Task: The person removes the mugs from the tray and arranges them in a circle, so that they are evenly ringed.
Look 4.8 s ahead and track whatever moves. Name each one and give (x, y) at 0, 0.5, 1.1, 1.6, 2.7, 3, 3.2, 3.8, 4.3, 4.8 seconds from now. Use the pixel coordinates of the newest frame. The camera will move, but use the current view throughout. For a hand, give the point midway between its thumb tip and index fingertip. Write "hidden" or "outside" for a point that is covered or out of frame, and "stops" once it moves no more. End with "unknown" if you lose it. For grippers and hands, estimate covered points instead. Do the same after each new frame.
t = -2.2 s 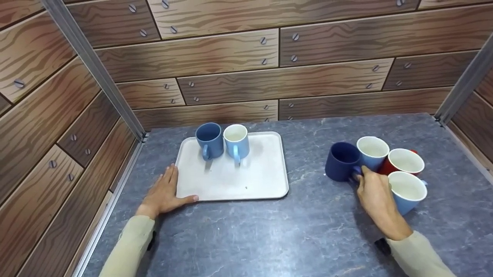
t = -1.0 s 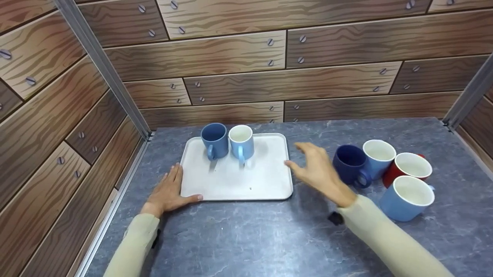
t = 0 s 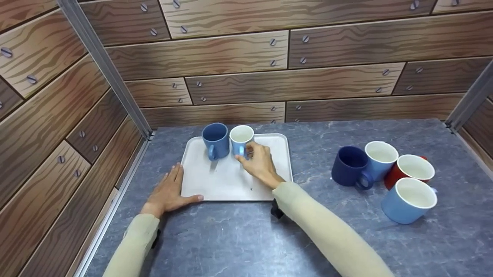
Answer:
light blue mug with white interior: (242, 142) (243, 142) (244, 142) (244, 142) (256, 146) (268, 152) (277, 156) (310, 174) (334, 183) (342, 188)
right hand: (248, 156) (246, 158) (257, 154) (257, 152) (275, 156) (287, 162) (297, 167) (332, 187) (356, 197) (363, 203)

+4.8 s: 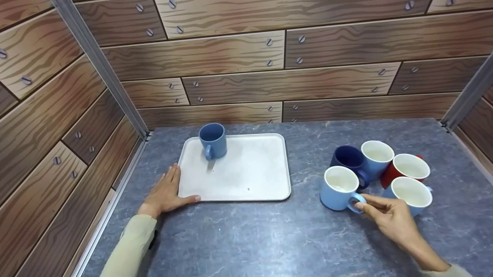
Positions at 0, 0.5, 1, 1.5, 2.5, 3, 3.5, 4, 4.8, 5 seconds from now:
right hand: (360, 202) (363, 204) (368, 200) (371, 194) (376, 192) (367, 172) (295, 159) (242, 151) (218, 157) (217, 158)

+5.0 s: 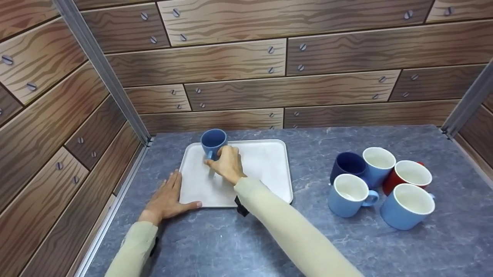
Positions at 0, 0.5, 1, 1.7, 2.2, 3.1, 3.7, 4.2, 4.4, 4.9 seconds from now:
solid steel-blue mug: (215, 145) (215, 145) (215, 145) (217, 149) (236, 155) (282, 177) (333, 188) (369, 192) (379, 195) (394, 201)
right hand: (219, 164) (228, 164) (228, 158) (235, 158) (256, 166) (309, 190) (363, 202) (401, 207) (411, 211) (426, 218)

